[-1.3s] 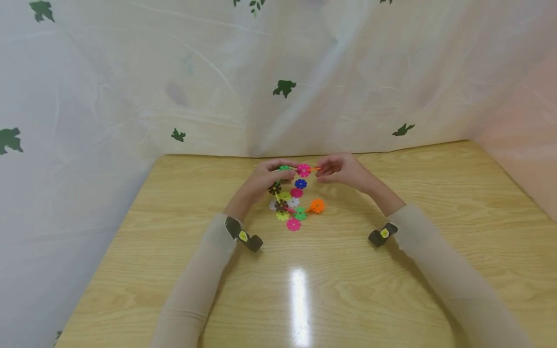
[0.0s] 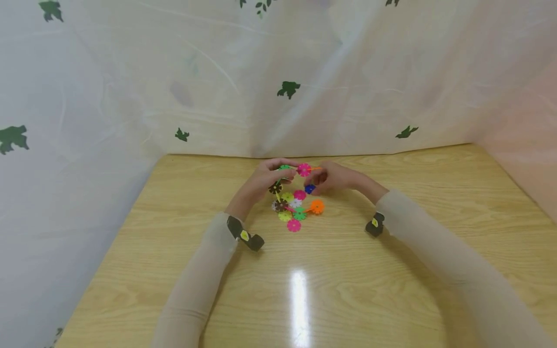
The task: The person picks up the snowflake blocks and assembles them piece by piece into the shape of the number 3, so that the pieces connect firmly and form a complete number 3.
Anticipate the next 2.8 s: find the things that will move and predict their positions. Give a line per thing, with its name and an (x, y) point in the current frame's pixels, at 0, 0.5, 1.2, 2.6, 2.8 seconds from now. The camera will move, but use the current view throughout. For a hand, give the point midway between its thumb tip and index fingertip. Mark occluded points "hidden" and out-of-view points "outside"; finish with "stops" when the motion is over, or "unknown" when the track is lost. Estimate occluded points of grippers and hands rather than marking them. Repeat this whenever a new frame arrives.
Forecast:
blue snowflake block: (310, 189) (321, 187) (328, 168) stops
right hand: (310, 189) (320, 187) (328, 165) stops

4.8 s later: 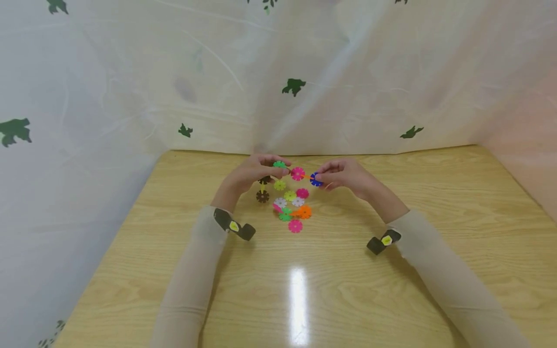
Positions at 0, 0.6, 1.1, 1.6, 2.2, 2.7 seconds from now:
multicolored snowflake block chain: (279, 168) (272, 157) (270, 162) stops
blue snowflake block: (316, 179) (313, 152) stops
left hand: (290, 169) (284, 157) (281, 160) stops
right hand: (318, 177) (308, 192) (282, 207) (278, 212) stops

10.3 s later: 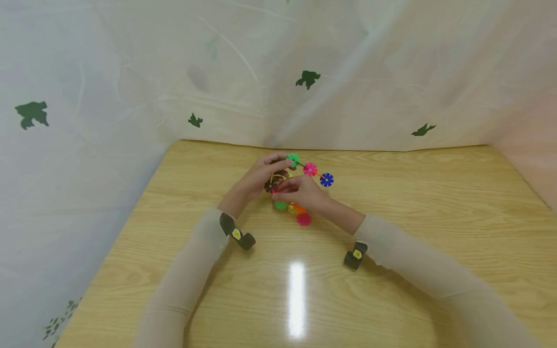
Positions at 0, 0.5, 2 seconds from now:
blue snowflake block: (326, 180) (325, 183) (305, 201)
left hand: (294, 162) (294, 164) (286, 173)
right hand: (276, 194) (270, 195) (301, 181)

